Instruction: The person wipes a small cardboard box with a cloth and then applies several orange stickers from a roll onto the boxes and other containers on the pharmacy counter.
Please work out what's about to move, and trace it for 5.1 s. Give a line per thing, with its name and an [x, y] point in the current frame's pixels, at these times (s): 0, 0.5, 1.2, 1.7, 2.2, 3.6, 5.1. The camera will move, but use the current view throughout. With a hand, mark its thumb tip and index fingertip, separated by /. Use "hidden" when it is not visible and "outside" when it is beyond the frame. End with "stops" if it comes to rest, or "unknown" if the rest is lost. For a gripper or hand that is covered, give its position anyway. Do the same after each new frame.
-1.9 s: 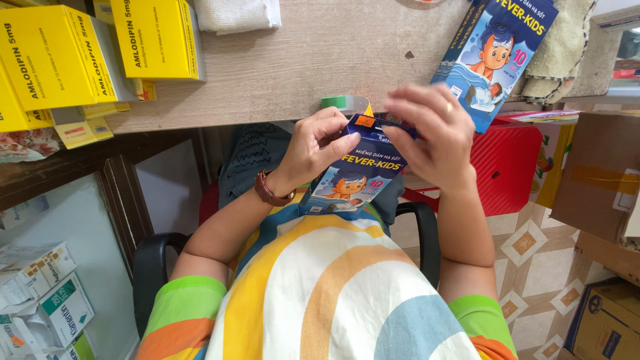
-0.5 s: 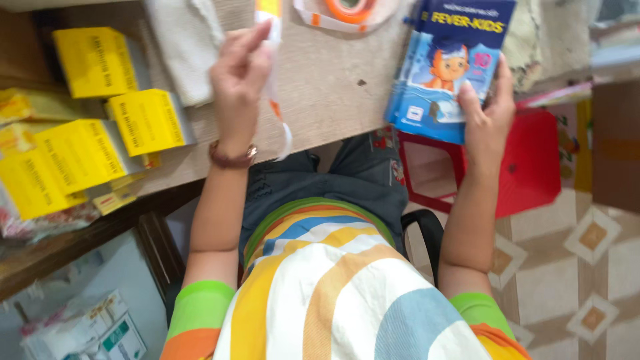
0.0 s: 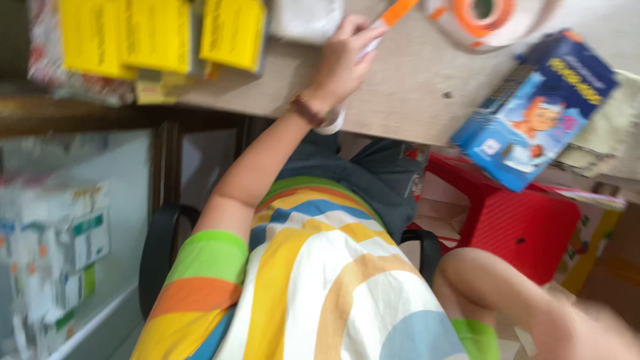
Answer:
blue Fever-Kids box: hidden hidden hidden hidden hidden outside [435, 137]
orange sticker strip on green core: [396, 14] [361, 34] [368, 43] [337, 48] outside outside outside
pale yellowish cloth: [606, 132] [606, 132] [606, 132] [606, 132] [606, 132] [606, 132] [573, 166]
left hand: [370, 51]/[382, 31] [373, 13]/outside [369, 5]/outside [345, 3]/outside [366, 74]/[355, 29] outside [407, 106]/[442, 124]
right hand: [437, 217]/[451, 189] [377, 244]/[384, 205] [330, 154]/[336, 129] [490, 173]/[485, 150] outside [378, 109]/[369, 92] [574, 184]/[606, 167]

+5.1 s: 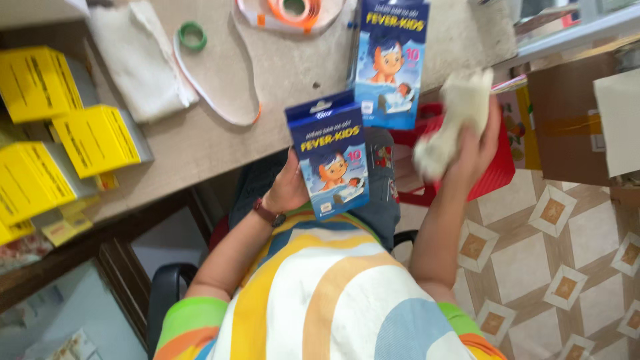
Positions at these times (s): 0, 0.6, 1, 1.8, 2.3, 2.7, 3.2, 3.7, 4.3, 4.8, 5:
blue Fever-Kids box: [331, 158] [315, 150] [312, 181] [318, 190] [301, 182] [285, 146] [312, 132] [315, 148] [302, 160] [315, 140] [312, 141]
orange sticker strip on green core: [192, 38] [192, 38] [192, 38] [192, 38] [192, 38] [192, 38] [192, 38] [192, 38] [192, 38] [192, 38] [190, 71]
pale yellowish cloth: [455, 120] [308, 161] [370, 192] [362, 176] [318, 125] [278, 199] [360, 177] [465, 33] [448, 58] stops
left hand: [290, 149]/[332, 142] [267, 161]/[323, 151] [296, 190]/[315, 170] [297, 168]/[306, 147] [301, 168]/[326, 158] [298, 148]/[317, 144] [303, 138]/[288, 103] [296, 158]/[277, 121] [272, 173]/[254, 141] [230, 144]/[219, 153] [234, 140]/[225, 149]
right hand: [465, 134]/[482, 106] [286, 207]/[286, 181] [368, 208]/[371, 190] [359, 194]/[373, 163] [313, 159]/[318, 128] [284, 234]/[275, 209] [338, 192]/[350, 156] [462, 44]/[489, 17] [325, 186]/[324, 161] [328, 169]/[340, 137] [324, 178]/[338, 139]

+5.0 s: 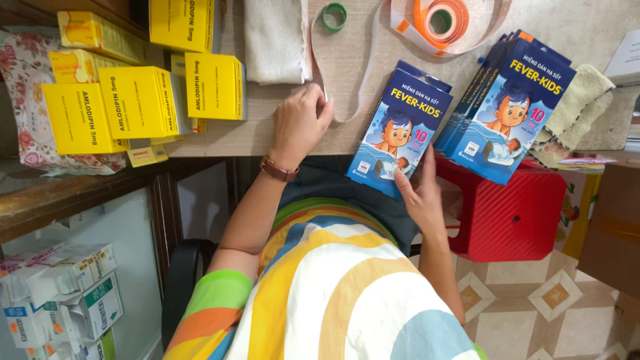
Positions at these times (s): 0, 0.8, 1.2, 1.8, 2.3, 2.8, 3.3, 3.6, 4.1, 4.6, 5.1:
blue Fever-Kids box: [402, 132] [403, 112] [403, 112] [403, 112] [403, 112] [394, 131] [383, 194] [376, 193] [376, 191] [373, 184] [370, 191]
orange sticker strip on green core: [333, 17] [333, 19] [332, 55] [334, 51] [309, 31] stops
left hand: [332, 101]/[318, 106] [324, 103]/[319, 89] [335, 90]/[332, 84] [340, 93]/[342, 84] [347, 85]/[350, 60] [385, 131]/[370, 99] [375, 182]/[383, 142] [374, 185]/[380, 139] [379, 185]/[382, 139] [374, 174]/[375, 129] [372, 179]/[371, 143]
right hand: [397, 172]/[425, 141] [338, 95]/[339, 86] [357, 96]/[364, 75] [360, 90]/[359, 76] [393, 154]/[394, 147] [404, 178]/[402, 168] [431, 178]/[436, 175] [408, 168]/[411, 164] [405, 167]/[410, 160] [435, 174]/[439, 172] [398, 163]/[403, 156]

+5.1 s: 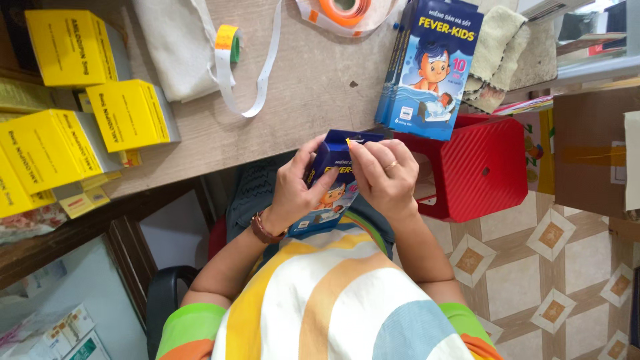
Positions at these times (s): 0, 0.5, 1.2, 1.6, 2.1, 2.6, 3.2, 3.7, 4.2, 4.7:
left hand: [335, 171]/[325, 137] [339, 173]/[328, 136] [338, 173]/[329, 139] [341, 170]/[332, 138] [339, 174]/[327, 140] [338, 174]/[327, 141] [339, 174]/[330, 141] [339, 174]/[331, 140] [341, 174]/[334, 143] [340, 170]/[340, 146]
right hand: [354, 150]/[355, 143] [353, 150]/[353, 141] [479, 139]/[486, 135] [381, 145]/[380, 140] [351, 149]/[348, 140] [351, 154]/[347, 143] [349, 147]/[347, 138] [351, 148]/[347, 140] [364, 129]/[362, 120] [352, 130]/[361, 129]

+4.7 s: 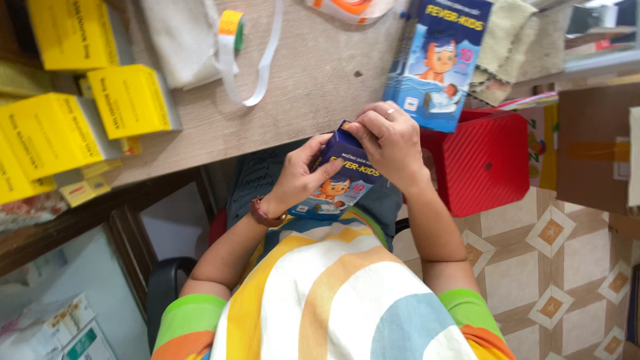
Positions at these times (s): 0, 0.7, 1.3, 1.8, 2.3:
blue Fever-Kids box: [342, 175] [427, 64] [451, 59] stops
blue Fever-Kids box: hidden hidden hidden outside [310, 75]
left hand: [341, 164]/[341, 139] [409, 72]/[395, 24] unknown
right hand: [353, 123]/[362, 122] [437, 119]/[455, 93] [447, 122]/[473, 97] [362, 141]/[356, 135] [337, 137]/[332, 103]

